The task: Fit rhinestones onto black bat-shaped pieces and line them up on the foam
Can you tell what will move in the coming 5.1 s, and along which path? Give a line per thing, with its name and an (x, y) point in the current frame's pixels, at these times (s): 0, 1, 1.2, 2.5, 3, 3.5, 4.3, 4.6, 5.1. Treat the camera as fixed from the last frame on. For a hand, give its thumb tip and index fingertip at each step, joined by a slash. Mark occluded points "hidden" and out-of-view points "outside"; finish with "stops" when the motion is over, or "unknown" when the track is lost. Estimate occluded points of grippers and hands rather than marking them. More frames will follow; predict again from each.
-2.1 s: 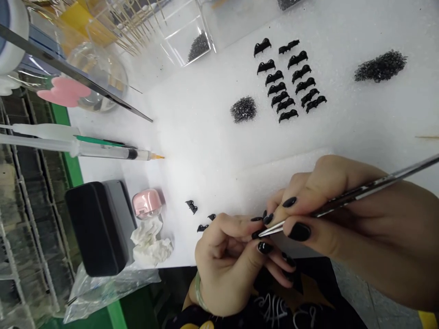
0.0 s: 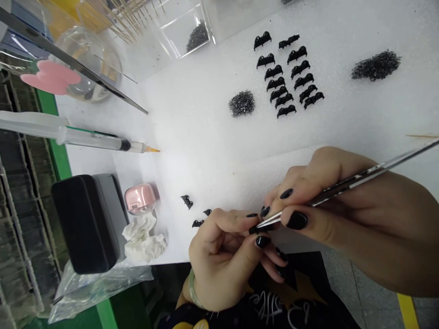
metal tweezers with yellow end: (350, 183) (358, 173) (359, 173) (360, 162) (362, 164) (362, 170) outside hidden outside
black bat-shaped piece: (257, 228) (259, 232) (259, 231) (262, 230) (262, 229) (264, 230) (276, 281) hidden hidden
left hand: (259, 234)/(256, 227) (255, 232)/(257, 228) (256, 230)/(258, 227) (258, 232)/(257, 228) (256, 231)/(257, 229) (258, 234)/(257, 229) (279, 290)/(281, 281) (292, 292)/(304, 277) (200, 225)/(194, 219)
right hand: (277, 223)/(297, 209) (278, 222)/(296, 207) (275, 219)/(289, 209) (270, 213)/(289, 208) (273, 208)/(290, 207) (272, 217)/(291, 209) (310, 240)/(281, 283) outside/(300, 316) (293, 15)/(302, 8)

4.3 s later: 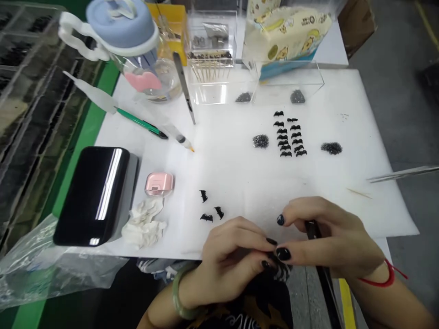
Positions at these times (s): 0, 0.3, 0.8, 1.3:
metal tweezers with yellow end: (324, 279) (353, 306) (313, 98) (305, 109)
left hand: (274, 260)/(276, 252) (281, 262)/(292, 246) (203, 221)/(203, 211) (201, 217)/(206, 213)
right hand: (295, 232)/(276, 254) (299, 273)/(288, 270) (297, 107)/(302, 105) (298, 113)/(303, 109)

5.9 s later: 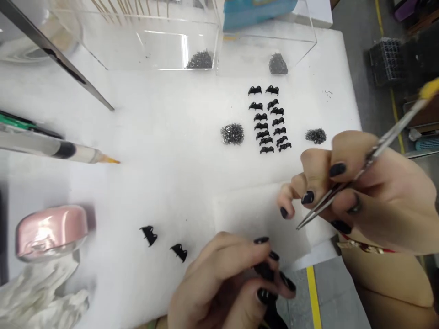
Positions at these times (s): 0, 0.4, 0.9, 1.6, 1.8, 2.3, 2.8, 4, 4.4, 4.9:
metal tweezers with yellow end: (364, 164) (389, 204) (390, 215) (377, 208) (376, 205) (375, 205) (381, 203) (372, 204) (398, 214) (380, 213)
black bat-shaped piece: (264, 271) (262, 255) (259, 254) (260, 255) (266, 255) (268, 262) (268, 262) (262, 256) (263, 256) (268, 259)
left hand: (265, 278)/(267, 239) (261, 259)/(270, 239) (262, 255)/(269, 242) (263, 255)/(264, 241) (268, 254)/(268, 242) (264, 260)/(274, 254) (265, 262)/(275, 257) (264, 255)/(268, 243) (265, 253)/(268, 243) (275, 259)/(275, 248)
right hand: (306, 197)/(325, 189) (321, 218)/(342, 202) unknown

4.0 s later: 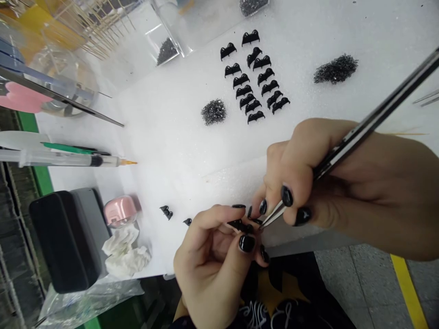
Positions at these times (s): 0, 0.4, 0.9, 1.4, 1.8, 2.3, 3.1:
black bat-shaped piece: (241, 226) (242, 226) (245, 228) (249, 231) (253, 233) (254, 233) (247, 231)
left hand: (250, 226)/(243, 213) (252, 224)/(243, 213) (260, 229)/(248, 217) (258, 235)/(246, 222) (260, 233)/(249, 224) (256, 231)/(250, 222) (257, 230)/(252, 223)

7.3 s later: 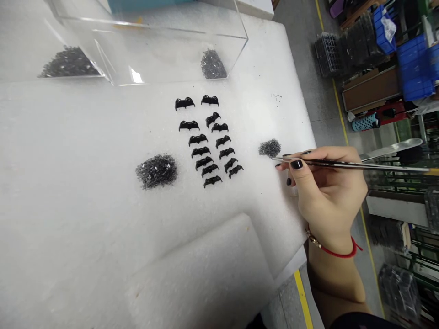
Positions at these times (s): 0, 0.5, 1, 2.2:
metal tweezers with yellow end: (346, 165) (349, 165) hidden outside

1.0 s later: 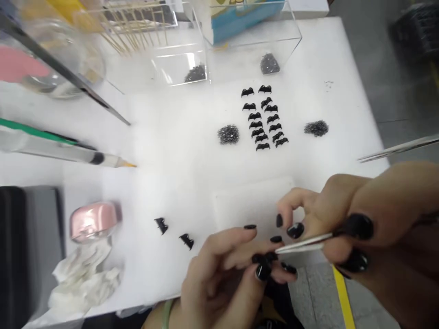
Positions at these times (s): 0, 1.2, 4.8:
metal tweezers with yellow end: (336, 238) (358, 248) (343, 270)
left hand: (260, 264)/(253, 238) (256, 249)/(260, 243) (262, 259)/(270, 253)
right hand: (298, 235)/(344, 237) (296, 247)/(316, 259) (289, 273)/(317, 301)

